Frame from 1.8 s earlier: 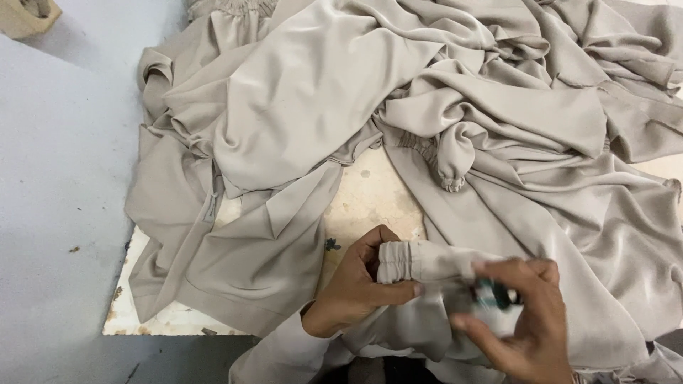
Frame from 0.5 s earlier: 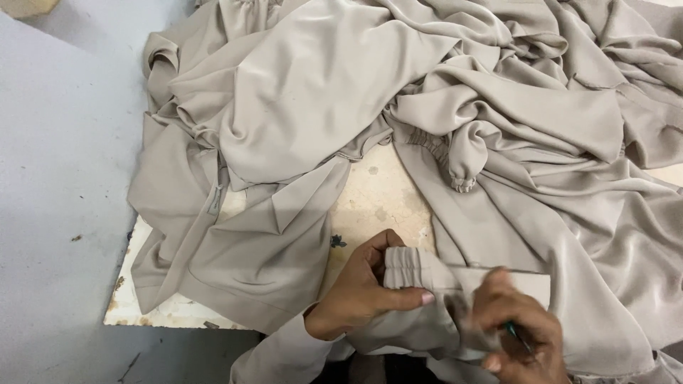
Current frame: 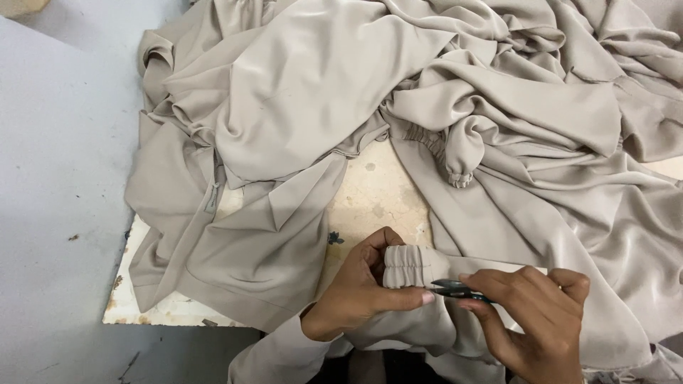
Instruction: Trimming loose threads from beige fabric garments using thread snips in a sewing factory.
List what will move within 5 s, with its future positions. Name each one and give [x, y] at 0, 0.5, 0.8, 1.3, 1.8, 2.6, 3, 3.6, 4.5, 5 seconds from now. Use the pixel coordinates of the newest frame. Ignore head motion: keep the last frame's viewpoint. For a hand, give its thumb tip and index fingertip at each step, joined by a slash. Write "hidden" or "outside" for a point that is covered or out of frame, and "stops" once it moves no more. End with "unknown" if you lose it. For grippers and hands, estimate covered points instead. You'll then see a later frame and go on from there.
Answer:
teal and black thread snips: [461, 290] [486, 337] [499, 289] [480, 327] [443, 266] [440, 252] [448, 249] [456, 254] [446, 245] [448, 255]
beige elastic-waist trousers with white label: [432, 309] [433, 314] [440, 316] [438, 309] [419, 280] [418, 274] [425, 277] [425, 279] [418, 272] [418, 277]
left hand: [431, 297]/[401, 268] [418, 304]/[413, 264] [421, 297]/[411, 271] [400, 253]/[407, 306] [411, 221]/[409, 217] [405, 226]/[400, 225] [407, 227]/[406, 224] [419, 242]/[419, 233] [408, 230]/[413, 224] [408, 230]/[407, 232]
right hand: [462, 290]/[465, 282] [462, 309]/[462, 308] [451, 290]/[452, 278] [477, 290]/[472, 307] [444, 258]/[440, 248] [428, 256]/[436, 242] [437, 249]/[445, 239] [447, 248]/[454, 227] [439, 245]/[447, 232] [434, 252]/[446, 233]

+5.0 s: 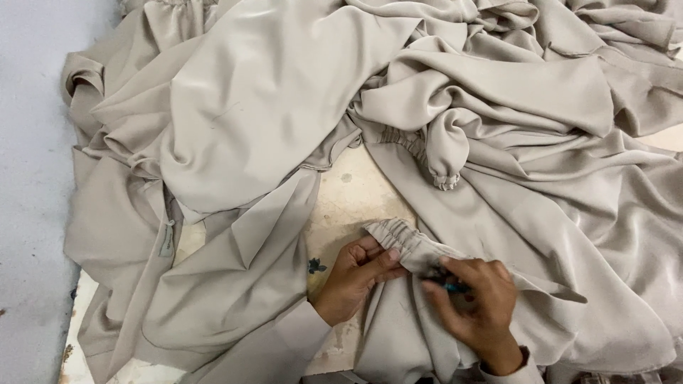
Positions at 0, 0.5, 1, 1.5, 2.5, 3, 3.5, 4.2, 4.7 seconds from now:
teal and black thread snips: [446, 282] [431, 277] [424, 276] [471, 285] [450, 285] [440, 290] [427, 289] [435, 302] [445, 341]
left hand: [396, 254]/[395, 256] [397, 258]/[373, 267] [394, 253]/[362, 261] [394, 257]/[378, 238] [401, 266]/[375, 261] [400, 264]/[388, 252] [400, 267]/[381, 245] [397, 264]/[388, 247] [403, 271]/[392, 251]
right hand: [429, 279]/[440, 257] [414, 284]/[431, 259] [410, 269]/[428, 268] [442, 287]/[461, 261] [432, 284]/[440, 273] [429, 291]/[441, 282] [422, 290]/[435, 283] [432, 300]/[440, 276] [436, 333]/[441, 310]

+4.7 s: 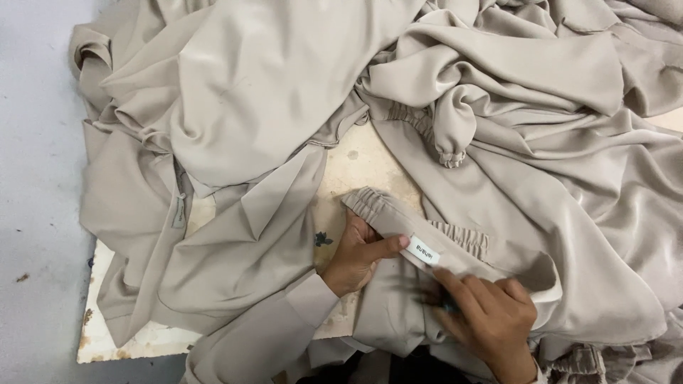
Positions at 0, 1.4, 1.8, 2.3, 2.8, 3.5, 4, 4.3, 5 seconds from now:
teal and black thread snips: [444, 304] [400, 292] [424, 300] [418, 277] [419, 277] [446, 294] [438, 332] [495, 353] outside
beige elastic-waist trousers with white label: [416, 279] [440, 255] [437, 269] [440, 264] [439, 264] [432, 272] [437, 287] [442, 306] [468, 348]
left hand: [406, 240]/[396, 222] [403, 243]/[391, 227] [398, 241]/[394, 245] [400, 242]/[403, 245] [399, 244]/[397, 240] [397, 237]/[380, 202] [419, 281]/[427, 270] [433, 303]/[439, 285] [475, 357]/[465, 305]
right hand: [436, 297]/[441, 276] [393, 292]/[402, 266] [408, 299]/[416, 278] [414, 280]/[423, 268] [415, 279]/[425, 268] [435, 290]/[457, 269] [449, 329]/[449, 301] [455, 319]/[456, 306] outside/[494, 378]

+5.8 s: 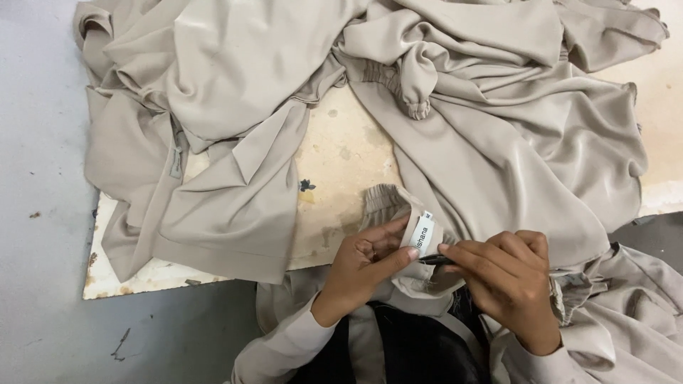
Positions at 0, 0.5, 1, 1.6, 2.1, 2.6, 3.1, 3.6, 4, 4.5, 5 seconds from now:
teal and black thread snips: [440, 259] [435, 268] [465, 280] [425, 236] [464, 216] [472, 264] [472, 208] [420, 230] [421, 224] stops
beige elastic-waist trousers with white label: [420, 261] [390, 263] [382, 249] [389, 224] [397, 220] [395, 219] [400, 219] [391, 215] stops
left hand: [415, 255]/[414, 213] [377, 252]/[378, 210] [350, 220]/[349, 190] [380, 214]/[344, 175] [392, 211]/[359, 164] [383, 205]/[349, 156] [388, 208]/[351, 159] [384, 202]/[336, 164] [390, 208]/[345, 168] stops
right hand: [445, 258]/[443, 246] [426, 272]/[432, 248] [441, 272]/[438, 272] [412, 228]/[402, 221] [443, 216]/[440, 220] [445, 262]/[438, 262] [460, 185]/[457, 189] [409, 234]/[413, 222] [410, 227]/[415, 215] stops

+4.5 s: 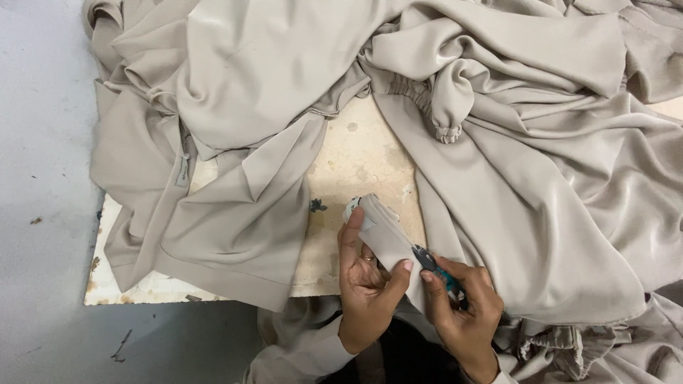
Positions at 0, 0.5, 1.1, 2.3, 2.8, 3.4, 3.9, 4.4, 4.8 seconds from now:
teal and black thread snips: [438, 271] [436, 271] [438, 280] [502, 277] [488, 296] [635, 364] [447, 252] [437, 260] [436, 260]
beige elastic-waist trousers with white label: [408, 267] [407, 268] [413, 275] [420, 274] [416, 271] [421, 271] [410, 268] stops
left hand: [406, 262]/[361, 209] [406, 263]/[361, 210] [405, 270]/[365, 214] [412, 273]/[374, 207] [414, 273]/[378, 205] [399, 253]/[355, 192] [393, 255]/[357, 193] [396, 257]/[362, 196] [400, 257]/[363, 195]
right hand: [429, 273]/[438, 258] [430, 272]/[439, 264] [428, 283]/[424, 270] [491, 253]/[487, 258] [493, 275]/[476, 285] [652, 337]/[648, 328] [438, 261]/[444, 243] [430, 261]/[429, 254] [442, 260]/[441, 251]

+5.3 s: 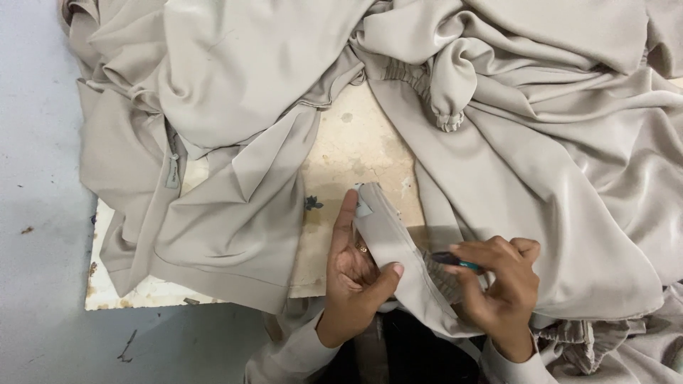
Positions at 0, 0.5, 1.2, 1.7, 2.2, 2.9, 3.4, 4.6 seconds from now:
teal and black thread snips: [457, 261] [566, 258] [463, 271] [472, 288] [590, 274] [511, 285] [660, 277] [600, 271]
beige elastic-waist trousers with white label: [412, 275] [413, 273] [410, 262] [406, 275] [384, 274] [401, 273] [356, 266] [381, 272]
left hand: [401, 266]/[353, 193] [388, 259]/[324, 190] [413, 305]/[382, 270] [394, 250]/[406, 262] [355, 229]/[363, 257] [385, 235]/[395, 257] [311, 206]/[334, 202] [370, 241]/[367, 270]
right hand: [446, 260]/[454, 251] [530, 232]/[532, 242] [432, 246]/[437, 253] [454, 282]/[448, 280] [570, 236]/[568, 244] [463, 269]/[461, 272] [653, 230]/[636, 249] [580, 231]/[571, 237]

